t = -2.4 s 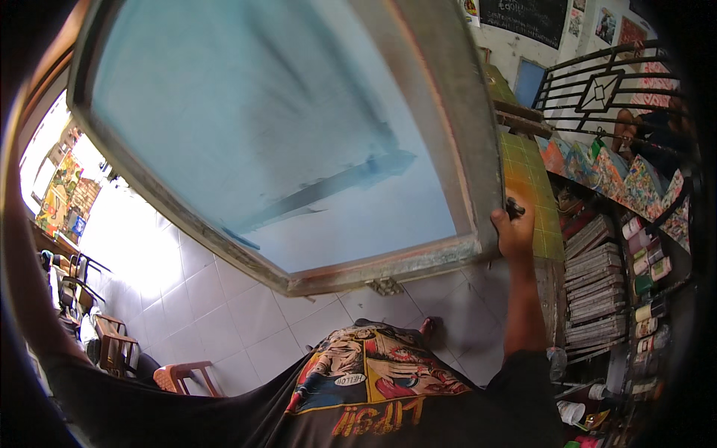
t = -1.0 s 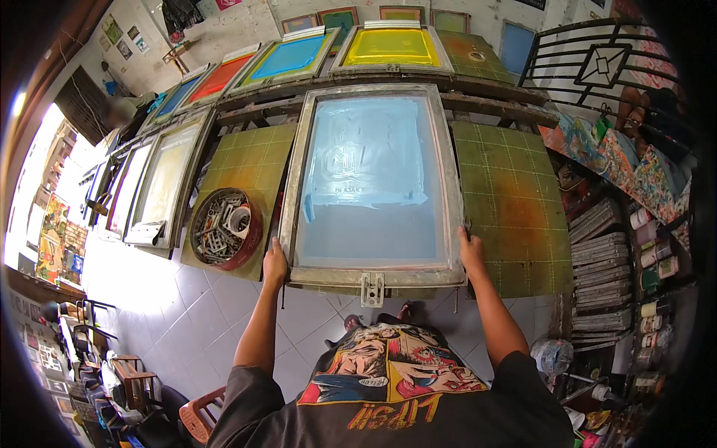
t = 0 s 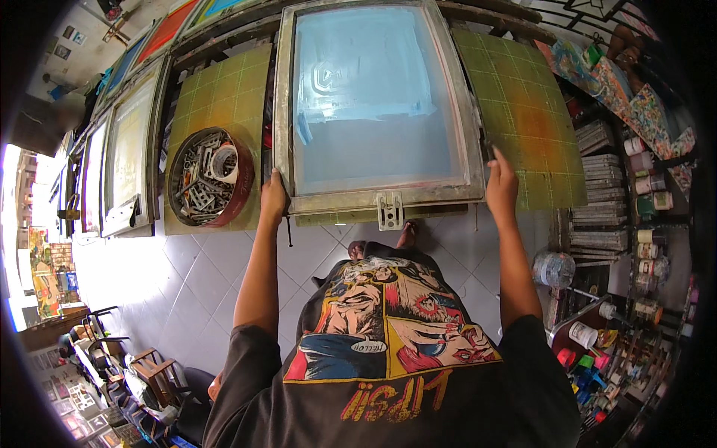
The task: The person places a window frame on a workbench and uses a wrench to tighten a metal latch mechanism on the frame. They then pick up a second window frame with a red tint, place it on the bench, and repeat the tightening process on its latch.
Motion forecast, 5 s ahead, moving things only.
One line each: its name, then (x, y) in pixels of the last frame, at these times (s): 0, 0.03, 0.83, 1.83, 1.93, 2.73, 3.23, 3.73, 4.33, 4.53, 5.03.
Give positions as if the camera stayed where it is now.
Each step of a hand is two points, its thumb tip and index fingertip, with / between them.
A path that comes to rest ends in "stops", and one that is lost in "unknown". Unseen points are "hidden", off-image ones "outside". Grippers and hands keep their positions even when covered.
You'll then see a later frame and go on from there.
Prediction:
small dark wrench: (491, 155) (486, 162) hidden (403, 230) (404, 237) (403, 224) (403, 221) (424, 201) (401, 200) (392, 199) (401, 224)
left hand: (274, 169)/(283, 181) (273, 169)/(282, 180) (280, 168)/(288, 173) (388, 216)/(385, 215) (393, 216)/(390, 213) (384, 217)/(394, 203) (387, 219)/(394, 200) (386, 215)/(387, 194) (382, 215)/(379, 193) (391, 215)/(387, 193) (375, 213)/(382, 192)
right hand: (493, 163)/(494, 150) (485, 172)/(486, 157) (407, 227)/(407, 209) (415, 243)/(413, 240) (410, 248)/(409, 242) (400, 237)/(401, 236) (401, 236)/(393, 239) (436, 199)/(439, 198) (374, 188)/(369, 183) (407, 181)/(408, 178) (407, 236)/(403, 233)

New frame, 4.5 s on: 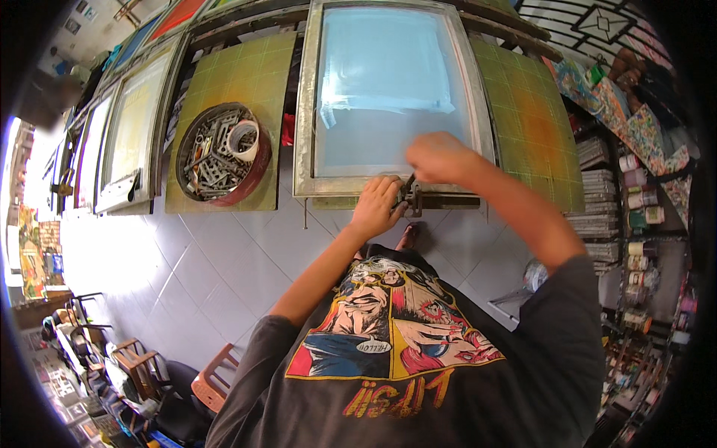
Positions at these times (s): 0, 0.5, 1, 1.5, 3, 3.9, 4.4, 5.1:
small dark wrench: (406, 188) (410, 216) (395, 215) (402, 210) (408, 197) (403, 193) (402, 201) (405, 200)
left hand: (403, 205)/(400, 183) (388, 202)/(396, 181) (386, 200)/(397, 184) (385, 202)/(397, 187) (398, 202)/(397, 189) (389, 202)/(390, 189) (392, 214)/(386, 191) (389, 208)/(385, 190)
right hand: (421, 171)/(421, 169) (415, 227)/(410, 225) (393, 223)/(388, 225) (403, 223)/(397, 224) (413, 203)/(416, 193) (414, 198)/(411, 186) (411, 205)/(410, 195) (413, 207)/(415, 197)

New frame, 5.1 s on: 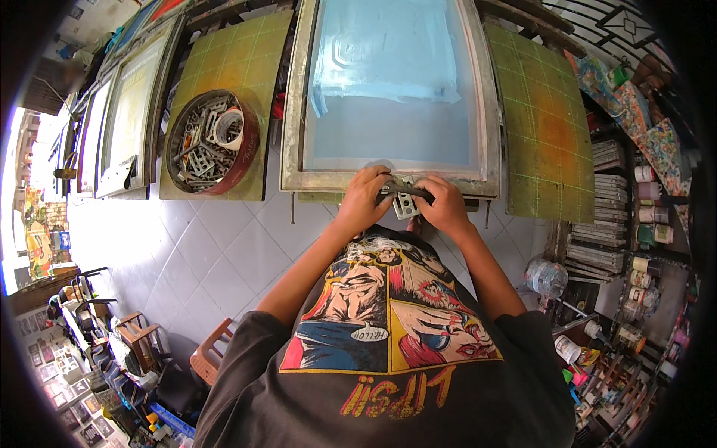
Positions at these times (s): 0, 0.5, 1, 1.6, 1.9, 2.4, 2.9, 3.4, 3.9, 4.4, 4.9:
small dark wrench: (409, 190) (408, 191) (405, 191) (508, 207) (497, 191) (484, 191) (485, 191) (444, 216) (404, 207) (401, 207) (463, 203)
left hand: (391, 197)/(389, 179) (393, 197)/(389, 182) (388, 197)/(386, 183) (395, 219)/(398, 174) (390, 214)/(396, 172) (394, 212)/(402, 173) (400, 214)/(416, 178) (390, 200)/(394, 178) (388, 195)/(390, 185) (388, 198)/(387, 185) (389, 220)/(394, 178)
right hand: (417, 198)/(420, 188) (415, 199)/(415, 187) (414, 197)/(410, 186) (499, 206)/(499, 203) (491, 191)/(488, 192) (477, 194)/(476, 192) (479, 195)/(478, 191) (436, 203)/(442, 194) (411, 200)/(410, 190) (410, 200)/(407, 186) (454, 198)/(462, 183)

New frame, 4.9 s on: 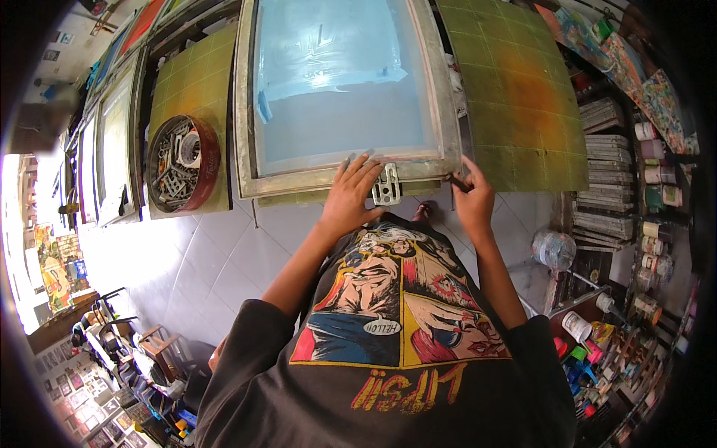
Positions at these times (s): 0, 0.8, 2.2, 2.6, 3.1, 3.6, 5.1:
small dark wrench: (459, 183) (452, 178) (452, 189) (457, 183) (445, 186) (452, 185) (462, 181)
slotted metal latch bracket: (387, 185) (423, 184) (421, 184) (426, 183) (423, 185) (426, 185) (430, 186)
left hand: (383, 209)/(381, 166) (414, 207)/(420, 166) (413, 210)/(413, 162) (413, 205)/(412, 159) (409, 204)/(411, 162) (410, 203)/(414, 161) (409, 192)/(412, 158)
right hand: (450, 179)/(456, 161) (440, 182)/(439, 168) (439, 188)/(437, 196) (444, 184)/(444, 191) (438, 189)/(438, 196) (442, 188)/(441, 194) (452, 187)/(451, 196)

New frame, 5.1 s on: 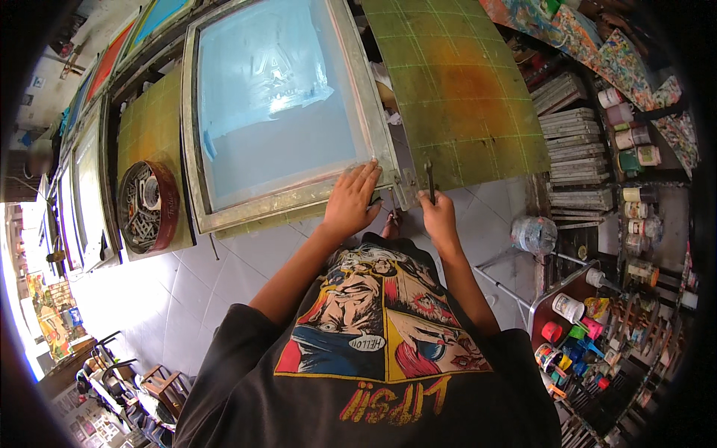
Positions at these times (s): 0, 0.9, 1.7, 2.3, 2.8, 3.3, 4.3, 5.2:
small dark wrench: (430, 184) (357, 203) (444, 209) (440, 180) (426, 178) (415, 179) (407, 179) (418, 175)
slotted metal latch bracket: (399, 193) (262, 227) (136, 227) (129, 238) (129, 238) (129, 238) hidden hidden
left hand: (379, 202)/(378, 168) (254, 219)/(260, 210) (134, 226)/(123, 222) (134, 233)/(118, 229) (208, 229)/(188, 213) (215, 213)/(220, 210) (222, 209)/(224, 210) (283, 218)/(259, 184)
right hand: (421, 190)/(421, 199) (347, 210)/(344, 207) (442, 216)/(445, 208) (443, 184)/(446, 184) (435, 180)/(443, 181) (424, 178)/(435, 176) (425, 178)/(429, 175) (413, 152)/(423, 173)

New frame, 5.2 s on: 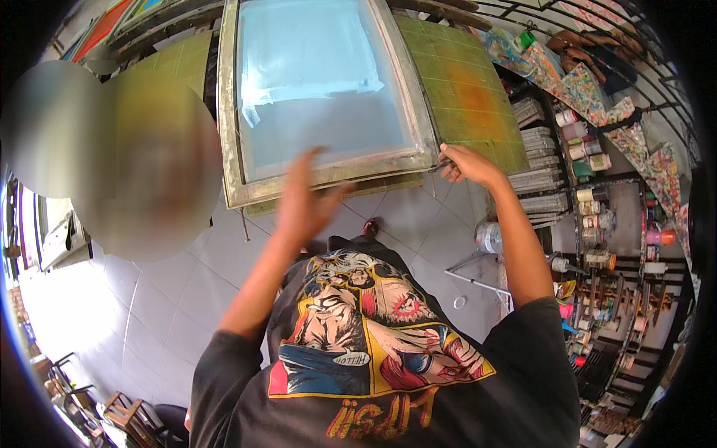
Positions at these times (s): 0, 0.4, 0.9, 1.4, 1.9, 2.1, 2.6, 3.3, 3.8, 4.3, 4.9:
small dark wrench: (441, 164) (455, 153) (425, 172) (423, 173) (423, 170) (420, 171) (446, 162) hidden hidden (427, 172) (421, 172)
left hand: (343, 187)/(323, 151) (455, 172)/(457, 153) (436, 165)/(434, 174) (428, 155)/(431, 179) (428, 155)/(433, 177) (426, 154)/(430, 176) (452, 149)/(449, 168) (474, 176)/(467, 182) (469, 173)/(461, 179) (438, 158)/(434, 176) (431, 158)/(432, 175)
right hand: (442, 143)/(442, 163) (462, 133)/(442, 162) (418, 102)/(414, 102) (391, 96)/(403, 86) stops

